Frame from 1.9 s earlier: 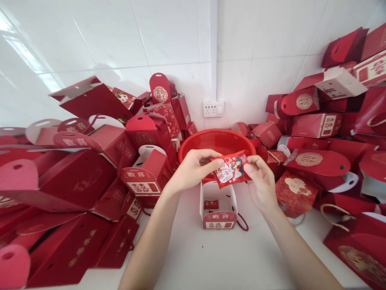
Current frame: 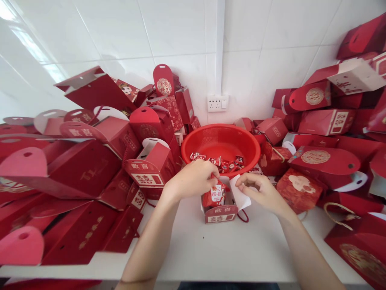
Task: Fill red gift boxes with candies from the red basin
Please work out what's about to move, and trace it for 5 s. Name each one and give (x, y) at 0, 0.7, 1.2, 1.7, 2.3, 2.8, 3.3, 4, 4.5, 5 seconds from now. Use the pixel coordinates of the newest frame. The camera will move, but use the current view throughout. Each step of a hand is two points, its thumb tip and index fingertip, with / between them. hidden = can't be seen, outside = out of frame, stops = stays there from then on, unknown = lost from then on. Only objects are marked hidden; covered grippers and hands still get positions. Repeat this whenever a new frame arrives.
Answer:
left hand: (213, 179)/(219, 186) (210, 187)/(212, 196) (205, 182)/(213, 190) (214, 193)/(227, 180) (222, 213)/(231, 186) (216, 202)/(211, 175) (212, 202)/(212, 193) (211, 203)/(205, 183) (218, 200)/(218, 191) (220, 202)/(218, 191)
right hand: (237, 185)/(238, 190) (237, 185)/(237, 191) (238, 185)/(235, 190) (233, 193)/(230, 184) (225, 195)/(223, 191) (224, 195)/(222, 199) (234, 186)/(234, 194) (237, 197)/(240, 199) (236, 194)/(233, 189) (231, 200)/(225, 201)

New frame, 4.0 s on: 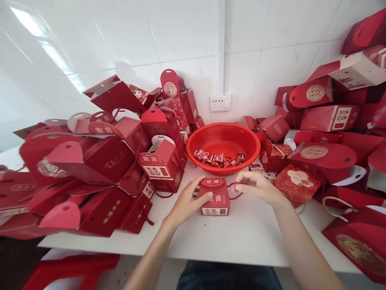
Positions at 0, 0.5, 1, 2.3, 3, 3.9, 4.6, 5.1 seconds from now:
small red gift box with red cord: (215, 197) (222, 197) (221, 198) (220, 199) (221, 198) (209, 197) (204, 198) (201, 200)
left hand: (211, 193)/(207, 176) (218, 190)/(218, 182) (219, 191)/(218, 183) (218, 195)/(219, 184) (219, 193)/(219, 184) (210, 212)/(208, 184) (202, 211)/(202, 185) (210, 213)/(201, 189)
right hand: (234, 187)/(237, 189) (233, 184)/(231, 181) (229, 190)/(224, 190) (228, 188)/(222, 188) (230, 186)/(224, 185) (243, 186)/(243, 191) (248, 210)/(244, 206) (245, 213)/(241, 209)

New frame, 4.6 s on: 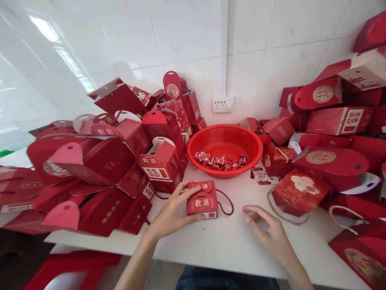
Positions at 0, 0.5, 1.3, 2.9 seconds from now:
small red gift box with red cord: (203, 201) (200, 203) (189, 201) outside
left hand: (200, 214)/(201, 188) (208, 216)/(200, 192) (189, 212)/(189, 188) outside
right hand: (248, 216)/(244, 211) (245, 218)/(241, 214) (247, 219)/(242, 218) (245, 223)/(242, 218)

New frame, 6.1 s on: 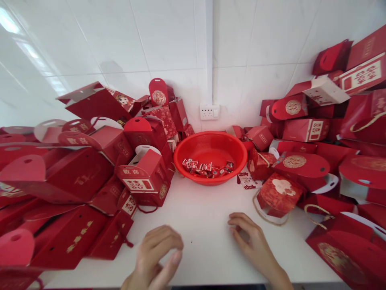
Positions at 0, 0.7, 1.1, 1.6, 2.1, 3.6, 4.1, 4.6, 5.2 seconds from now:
red gift box with gold emblem and twine handle: (345, 250) (345, 250) (345, 250) (357, 253) (243, 223) (221, 212) (215, 215) (211, 218) (212, 210)
left hand: (172, 253)/(180, 257) (225, 174)/(225, 175) (224, 174)/(223, 176) (223, 173)/(225, 174) (223, 166)/(225, 165) (207, 198)/(218, 195) (194, 214)/(210, 202) (193, 221)/(205, 202) (202, 177)/(204, 172)
right hand: (232, 226)/(227, 228) (241, 223)/(236, 221) (375, 266)/(361, 245) (375, 258)/(384, 259) (260, 218)/(257, 220) (238, 241)/(232, 226) (237, 234)/(234, 222) (230, 231)/(226, 214) (233, 175)/(229, 171)

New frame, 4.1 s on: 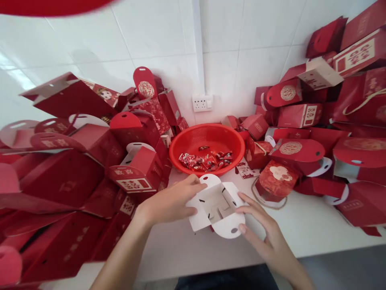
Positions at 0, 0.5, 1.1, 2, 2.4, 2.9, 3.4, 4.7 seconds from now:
bunch of red and white wrapped candies: hidden (210, 145) (210, 145) (210, 143) (224, 132) (238, 133) (237, 135) (233, 135)
left hand: (196, 208)/(211, 195) (195, 215)/(206, 196) (201, 171)/(203, 166) (212, 143)/(211, 140) (223, 137)/(224, 135) (227, 148)/(227, 145) unknown
right hand: (240, 223)/(236, 212) (232, 221)/(227, 205) (232, 166)/(228, 162) (223, 137)/(222, 137) (226, 132)/(228, 132) (239, 130)/(240, 134) (238, 130)/(240, 133) (231, 132)/(234, 134)

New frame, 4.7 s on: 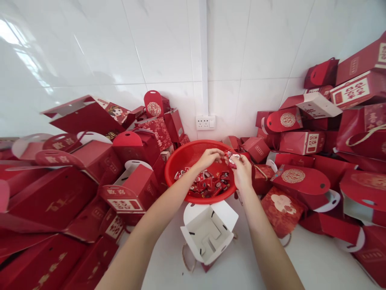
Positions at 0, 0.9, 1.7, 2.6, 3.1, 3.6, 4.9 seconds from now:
left hand: (224, 156)/(225, 153) (220, 157)/(217, 161) (224, 160)/(222, 160) (212, 170)/(215, 169) (203, 195)/(207, 189) (203, 187)/(198, 187) (190, 172)/(192, 170)
right hand: (230, 156)/(233, 157) (230, 155)/(232, 156) (224, 158)/(229, 155) (227, 157)/(231, 155) (226, 157)/(231, 155) (224, 157)/(228, 156) (221, 159)/(227, 154)

